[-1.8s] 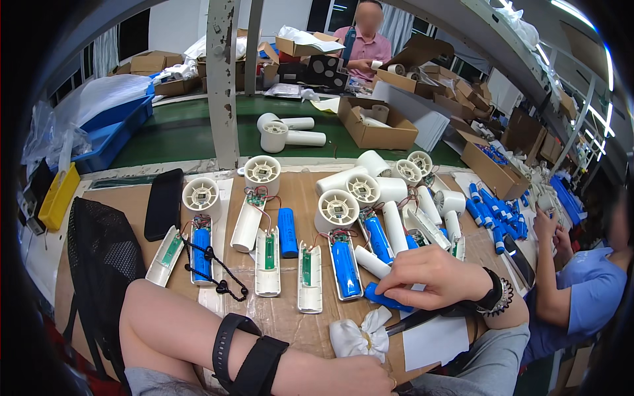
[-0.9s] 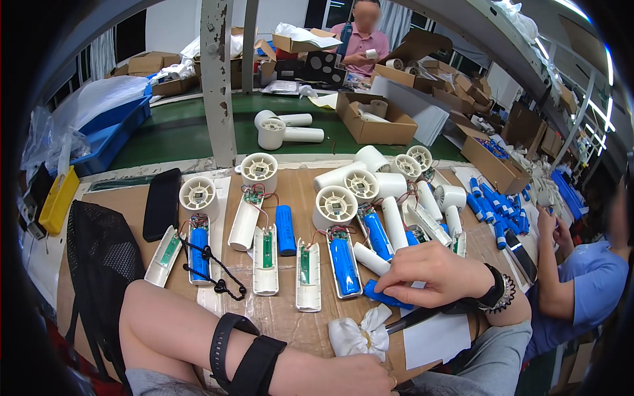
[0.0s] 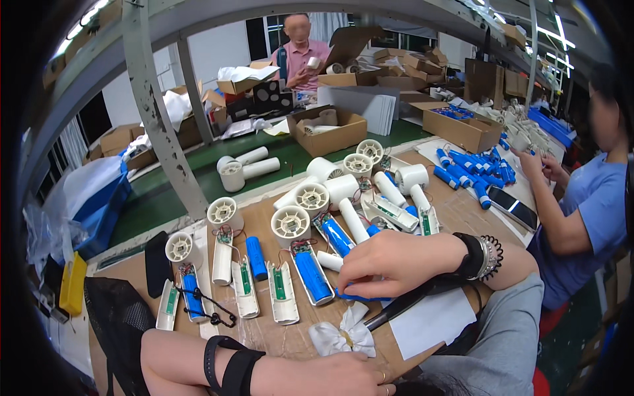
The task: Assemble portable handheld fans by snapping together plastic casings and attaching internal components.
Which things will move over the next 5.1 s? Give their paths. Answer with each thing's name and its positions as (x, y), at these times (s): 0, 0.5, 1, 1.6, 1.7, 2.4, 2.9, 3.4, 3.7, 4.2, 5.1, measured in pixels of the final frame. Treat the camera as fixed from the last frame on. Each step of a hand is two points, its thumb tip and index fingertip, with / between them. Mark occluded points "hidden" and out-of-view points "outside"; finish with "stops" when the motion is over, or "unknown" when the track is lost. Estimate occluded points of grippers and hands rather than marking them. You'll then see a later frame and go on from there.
white handheld fan with closed handle: (313, 63) (313, 63) (313, 63) (294, 73) (302, 73) (306, 72) (271, 14) (270, 22) outside outside hidden
left hand: outside/(379, 393) outside/(379, 394) outside/(386, 386) (419, 354)/(413, 358) (424, 352)/(419, 357) (402, 375)/(403, 370) (265, 9)/(265, 28) outside outside unknown
right hand: (355, 291)/(348, 289) (356, 296)/(350, 292) (358, 145)/(343, 119) (293, 85)/(313, 72) (295, 85)/(314, 76) (345, 62)/(338, 77) (385, 27)/(344, 86) (376, 79)/(323, 138) (377, 69)/(309, 123) (400, 38)/(312, 75) unknown

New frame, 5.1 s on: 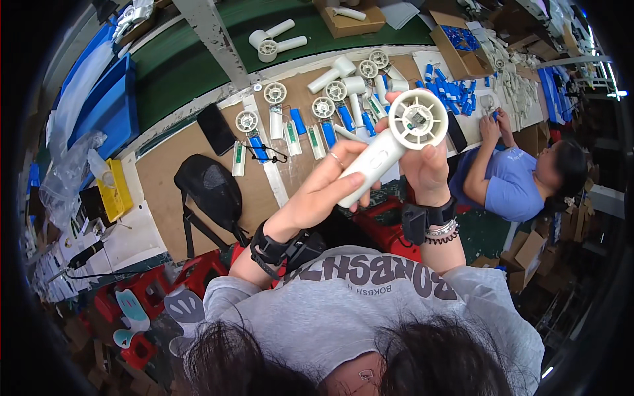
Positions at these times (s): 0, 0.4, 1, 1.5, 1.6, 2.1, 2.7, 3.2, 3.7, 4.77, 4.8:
white handheld fan with closed handle: (392, 145) (370, 148) (365, 144) (358, 161) (356, 164) (327, 158) (300, 137) (296, 136) (297, 138) (151, 205) (152, 204)
left hand: (353, 165)/(366, 146) (353, 168)/(369, 163) (349, 155)/(366, 153) (349, 169)/(365, 164) (351, 173)/(368, 166) (323, 170)/(334, 151) (296, 147)/(311, 141) (294, 148)/(306, 139) (299, 152)/(307, 139) (152, 204)/(155, 204) (154, 204)/(156, 205)
right hand: (433, 143)/(409, 89) (392, 151)/(388, 90) (383, 146)/(382, 86) (381, 164)/(377, 93) (377, 171)/(367, 98) (346, 163)/(340, 84) (324, 134)/(321, 98) (323, 129)/(318, 99) (327, 126)/(323, 96) (354, 167)/(353, 162) (353, 168)/(352, 162)

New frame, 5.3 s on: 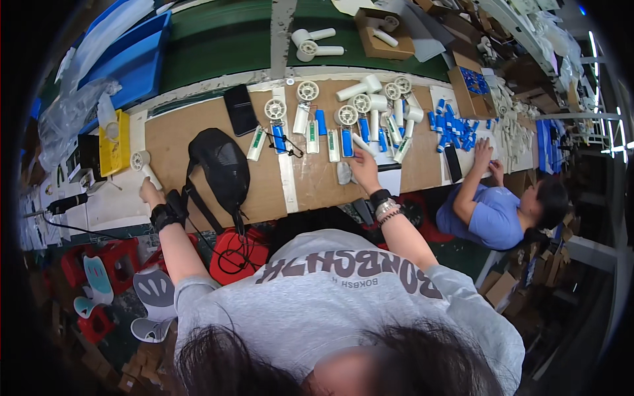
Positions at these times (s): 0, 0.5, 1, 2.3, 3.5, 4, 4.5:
white fan body with blue battery: (347, 129) (347, 129) (344, 124) (393, 67) (357, 97) (344, 102) (340, 126)
white handle cover with green circuit board: (333, 145) (333, 145) (333, 145) hidden (330, 161) hidden hidden
left hand: (151, 173)/(150, 175) (255, 169)/(251, 155) (324, 162)/(319, 152) (364, 88)/(369, 82) (346, 106)/(349, 97) (338, 124)/(337, 92) (314, 146)/(308, 121)
right hand: (349, 160)/(354, 150) (340, 148)/(351, 143) (337, 150)/(348, 152) (364, 130)/(348, 109) (366, 153)/(355, 129) (360, 159)/(352, 130) (334, 169)/(327, 145)

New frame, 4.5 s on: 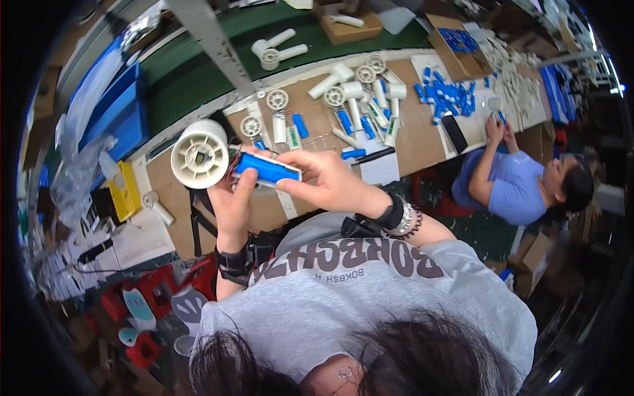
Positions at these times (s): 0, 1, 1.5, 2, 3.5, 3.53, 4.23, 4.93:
white fan body with blue battery: (236, 161) (259, 168) (282, 169) (315, 129) (363, 87) (357, 87) (295, 109) (282, 132)
white handle cover with green circuit board: hidden hidden hidden (336, 171) (378, 139) (377, 140) (319, 188) (297, 213)
left hand: (254, 170)/(247, 147) (276, 180)/(266, 148) (308, 169)/(303, 142) (356, 142)/(351, 122) (372, 92)/(376, 80) (366, 92)/(372, 79) (284, 117)/(317, 94) (262, 133)/(304, 111)
right hand: (282, 184)/(274, 162) (308, 181)/(296, 155) (312, 172)/(300, 139) (341, 159)/(336, 131) (377, 160)/(390, 105) (377, 161)/(390, 104) (366, 162)/(355, 116) (307, 144)/(309, 138)

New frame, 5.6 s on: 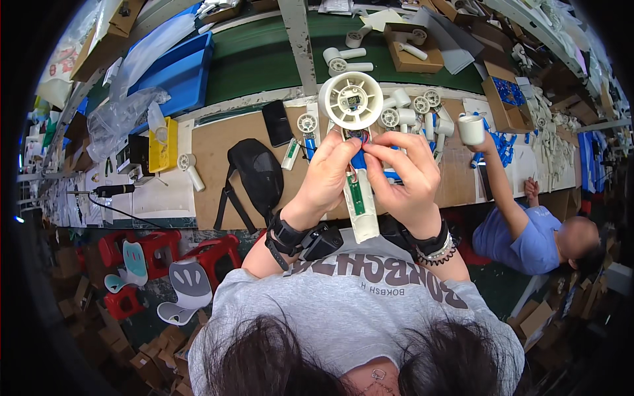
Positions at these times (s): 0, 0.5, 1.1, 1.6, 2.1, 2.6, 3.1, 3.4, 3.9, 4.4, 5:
white fan body with blue battery: (355, 131) (357, 127) (357, 129) (360, 128) (365, 132) (375, 140) (358, 129) (362, 124) (357, 121) (352, 123) (331, 107)
white handle cover with green circuit board: (361, 205) (367, 207) (360, 206) (367, 204) (370, 206) (359, 211) (357, 203) (362, 200) (353, 197) (351, 199) (351, 175)
left hand: (351, 139)/(366, 120) (353, 139)/(368, 121) (350, 134)/(366, 128) (359, 133)/(367, 119) (366, 139)/(378, 125) (358, 149)/(377, 137) (352, 128)/(367, 114) (364, 128)/(381, 120) (362, 124)/(378, 120) (367, 141)/(368, 127) (340, 104)/(354, 107)
right hand: (373, 155)/(373, 147) (375, 160)/(368, 150) (376, 166)/(361, 158) (383, 176)/(365, 163) (391, 176)/(383, 166) (385, 173)/(384, 163) (374, 179)/(375, 148) (402, 164)/(397, 151) (369, 175)/(354, 170) (365, 175)/(350, 169) (363, 192)/(335, 184)

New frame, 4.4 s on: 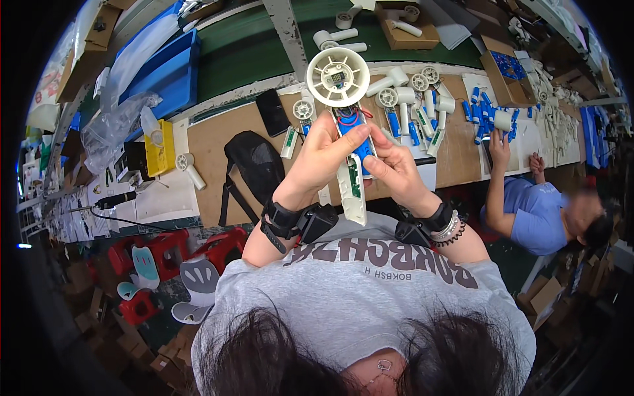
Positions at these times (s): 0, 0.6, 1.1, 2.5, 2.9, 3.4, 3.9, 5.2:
white fan body with blue battery: (347, 109) (322, 94) (322, 91) (359, 103) (358, 102) (365, 112) (364, 109) (352, 106)
white handle cover with green circuit board: (352, 188) (350, 163) (354, 160) (407, 149) (414, 146) (397, 143) (396, 139) (378, 138)
left hand: (364, 126)/(364, 112) (331, 90)/(347, 92) (338, 89)/(343, 89) (357, 128)/(379, 91) (367, 128)/(383, 90) (377, 134)/(384, 93) (375, 130)/(383, 96) (353, 123)/(377, 102)
right hand: (365, 163)/(349, 156) (364, 180)/(334, 173) (371, 184)/(342, 165) (411, 178)/(419, 135) (414, 177)/(427, 136) (393, 175)/(414, 134) (392, 171)/(412, 130) (390, 164)/(395, 124)

